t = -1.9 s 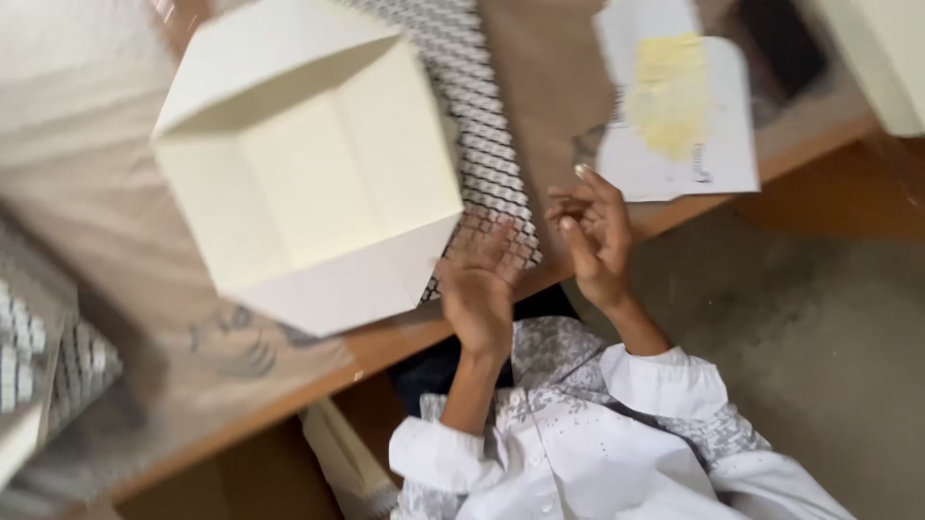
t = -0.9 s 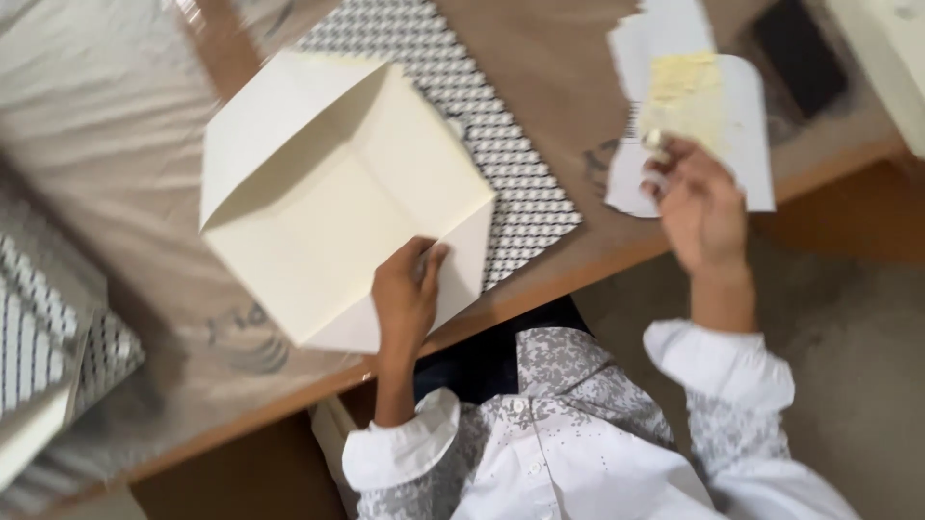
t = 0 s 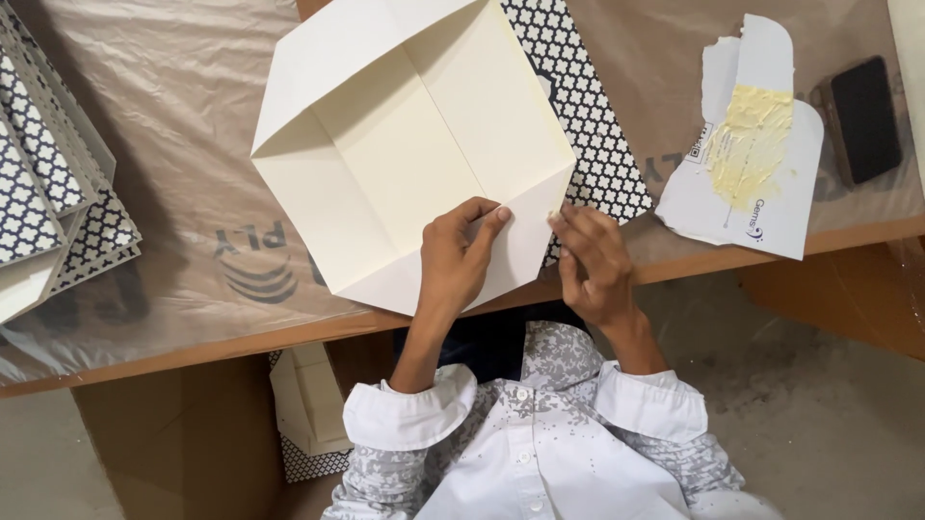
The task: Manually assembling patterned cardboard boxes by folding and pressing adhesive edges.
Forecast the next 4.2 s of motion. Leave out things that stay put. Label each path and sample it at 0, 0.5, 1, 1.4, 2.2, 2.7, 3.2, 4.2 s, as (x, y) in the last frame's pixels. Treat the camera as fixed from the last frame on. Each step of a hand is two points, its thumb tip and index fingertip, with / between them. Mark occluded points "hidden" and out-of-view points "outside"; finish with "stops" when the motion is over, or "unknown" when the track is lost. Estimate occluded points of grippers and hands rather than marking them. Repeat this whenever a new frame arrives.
patterned cardboard box with cream interior: (426, 144) (436, 138) (446, 124) (441, 141) (354, 178) (362, 155) (367, 167) (375, 153)
left hand: (503, 208)/(501, 218) (507, 205)/(504, 219) (512, 191)/(509, 198) (459, 247)/(448, 263) (473, 242)/(467, 255) (470, 232)/(469, 241) (480, 228)/(478, 239) (501, 202)/(502, 203)
right hand: (568, 244)/(555, 216) (586, 222)/(576, 189) (582, 283)/(573, 260) (650, 255)/(669, 225) (779, 169)/(809, 138) (770, 165)/(785, 145) (868, 191)/(838, 149) (572, 216)/(569, 180)

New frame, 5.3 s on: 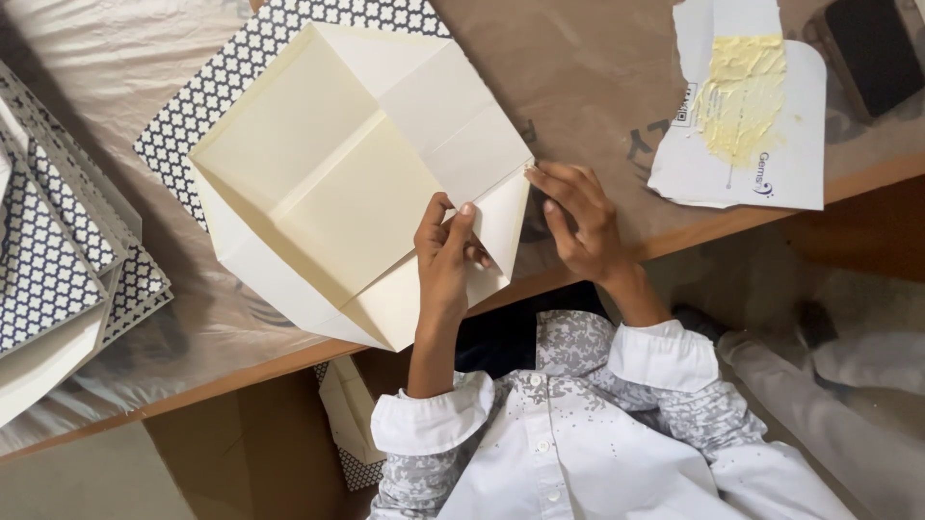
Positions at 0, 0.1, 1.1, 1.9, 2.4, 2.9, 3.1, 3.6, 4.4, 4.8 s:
patterned cardboard box with cream interior: (347, 173) (348, 179) (373, 90) (373, 90) (373, 90) (373, 90) (374, 108) (387, 125) (397, 109) (401, 113)
left hand: (467, 203)/(466, 209) (469, 202)/(471, 205) (371, 265)/(351, 253) (357, 275)/(337, 267) (352, 277)/(333, 268) (390, 268)/(341, 252) (446, 274)/(433, 241) (487, 275)/(469, 274) (427, 255)/(435, 236) (429, 260)/(439, 241)
right hand: (549, 203)/(533, 171) (548, 230)/(524, 202) (739, 108)/(780, 68) (729, 121)/(747, 100) (728, 120)/(746, 95) (762, 145)/(735, 116) (625, 188)/(613, 144) (546, 194)/(634, 127) (683, 142)/(724, 99) (725, 127)/(741, 95)

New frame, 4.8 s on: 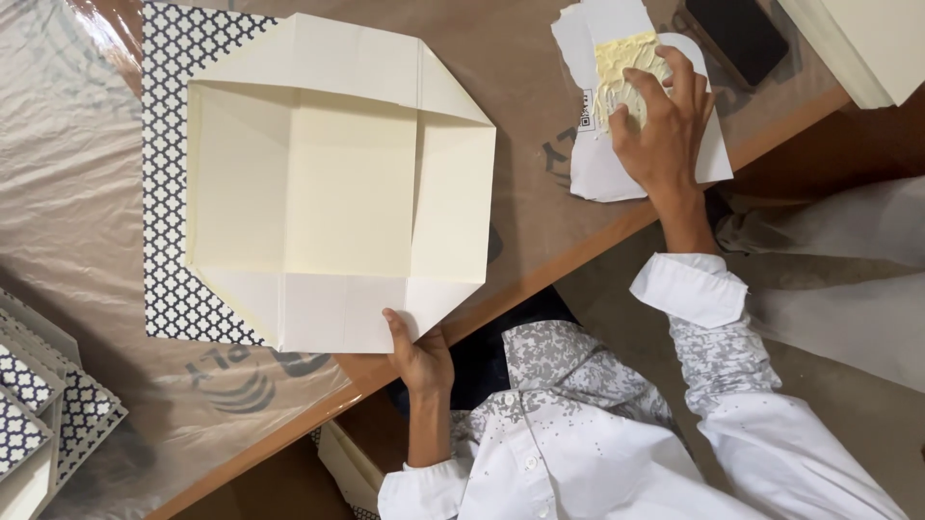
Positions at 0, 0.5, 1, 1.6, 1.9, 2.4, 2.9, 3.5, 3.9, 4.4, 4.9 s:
patterned cardboard box with cream interior: (321, 181) (317, 183) (330, 194) (330, 195) (329, 193) (326, 192) (306, 198) (303, 198) (309, 205) (305, 209) (308, 202)
left hand: (384, 316)/(392, 291) (411, 305)/(404, 286) (422, 315)/(417, 294) (419, 319)/(419, 297) (418, 318)/(419, 296) (413, 320)/(413, 296) (396, 316)/(394, 291) (400, 311)/(396, 288) (408, 319)/(402, 295) (404, 322)/(400, 297) (400, 318)/(396, 294)
right hand: (624, 115)/(628, 83) (642, 138)/(624, 112) (515, 182)/(505, 136) (514, 170)/(501, 133) (514, 182)/(499, 143) (513, 218)/(493, 187) (500, 269)/(472, 258) (498, 259)/(469, 252) (509, 179)/(480, 158) (504, 213)/(472, 193) (506, 263)/(472, 254)

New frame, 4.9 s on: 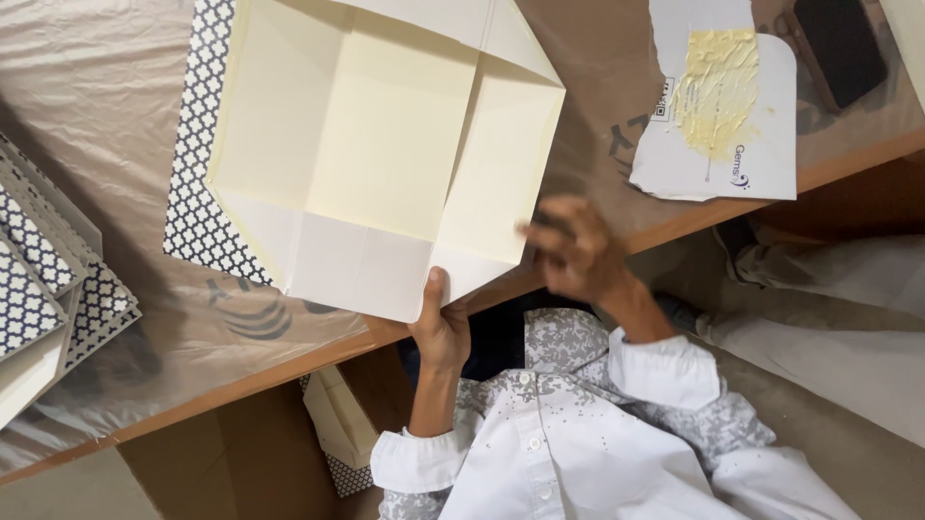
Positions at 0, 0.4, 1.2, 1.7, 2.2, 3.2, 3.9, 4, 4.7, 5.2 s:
patterned cardboard box with cream interior: (364, 137) (361, 140) (335, 161) (337, 156) (347, 152) (343, 161) stops
left hand: (433, 273)/(431, 249) (434, 281)/(430, 256) (415, 280)/(426, 255) (428, 268)/(439, 254) (445, 267)/(449, 259) (451, 259)/(458, 248) (451, 251)/(458, 237) (451, 252)/(458, 237) (454, 249)/(460, 235) (456, 245)/(469, 240)
right hand: (550, 244)/(523, 226) (572, 151)/(557, 110) (689, 129)/(729, 86) (684, 116)/(709, 90) (676, 170)/(673, 131) (537, 243)/(530, 210) (550, 204)/(549, 163) (551, 203)/(542, 163) (546, 238)/(515, 221) (528, 263)/(507, 239)

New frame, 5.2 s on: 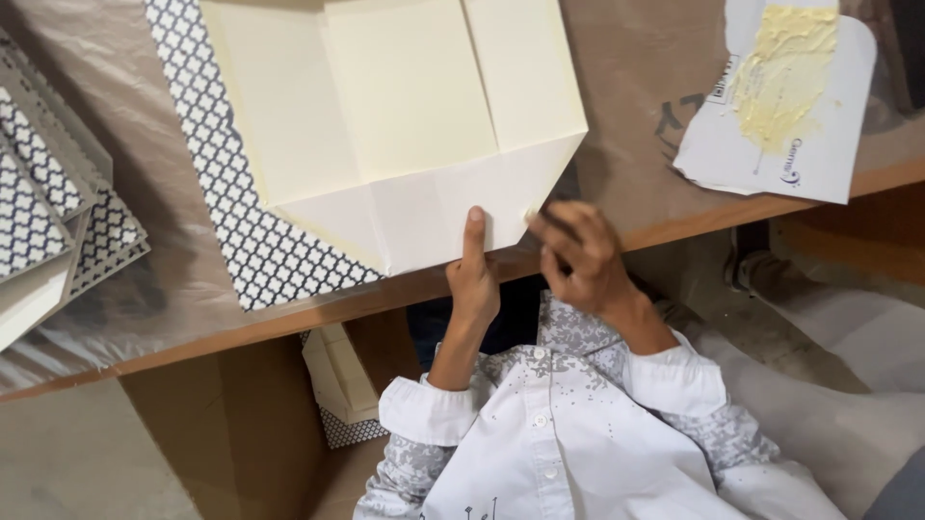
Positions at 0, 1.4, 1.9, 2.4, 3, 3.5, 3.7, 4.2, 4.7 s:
patterned cardboard box with cream interior: (369, 116) (442, 148) (469, 135) (463, 114) outside hidden hidden hidden hidden
left hand: (474, 216)/(487, 213) (347, 278)/(345, 251) (318, 223)/(322, 201) (322, 193)/(323, 162) (313, 44)/(302, 9) (494, 115)/(489, 101) (374, 152)/(365, 144) outside (201, 213)/(186, 200)
right hand: (549, 244)/(532, 216) (646, 150)/(707, 2) (616, 111)/outside (599, 61)/outside (755, 72)/(891, 15) (563, 155)/(602, 96) (549, 158)/(580, 105) (450, 202)/(450, 146) (281, 136)/(308, 59)

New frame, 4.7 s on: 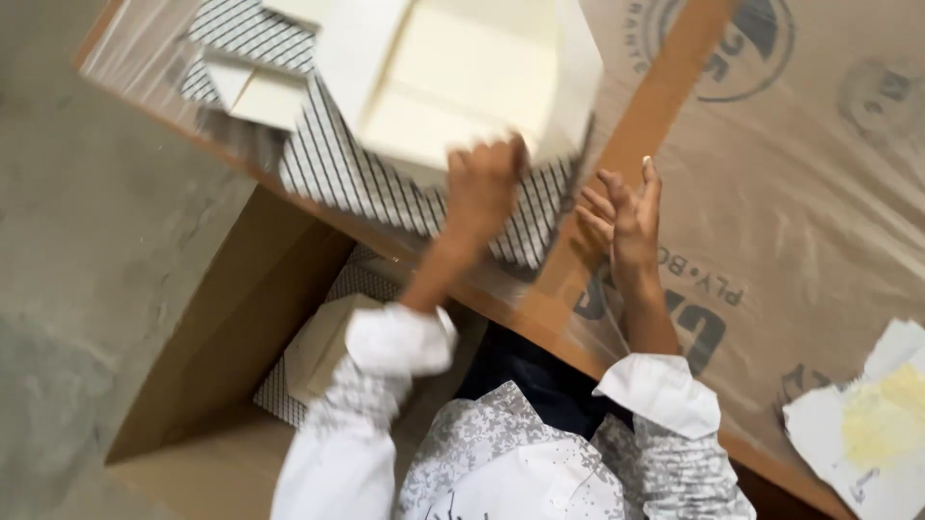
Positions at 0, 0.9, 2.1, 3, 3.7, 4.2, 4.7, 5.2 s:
patterned cardboard box with cream interior: (448, 101) outside (809, 361) (767, 329) (793, 325) (770, 298) (757, 287) (752, 286)
torn white paper with yellow glue: (872, 426) (872, 426) (872, 426) (881, 467) (911, 475) outside stops
left hand: (508, 166)/(514, 153) (604, 303)/(575, 242) (583, 337)/(581, 338) (559, 339)/(566, 346) (575, 354)/(578, 342) stops
right hand: (617, 179)/(648, 161) (832, 415)/outside (912, 485)/outside (893, 484)/(920, 480) (869, 486)/(886, 465) (741, 416)/(768, 390) (727, 388)/(753, 368) (729, 385)/(758, 362)

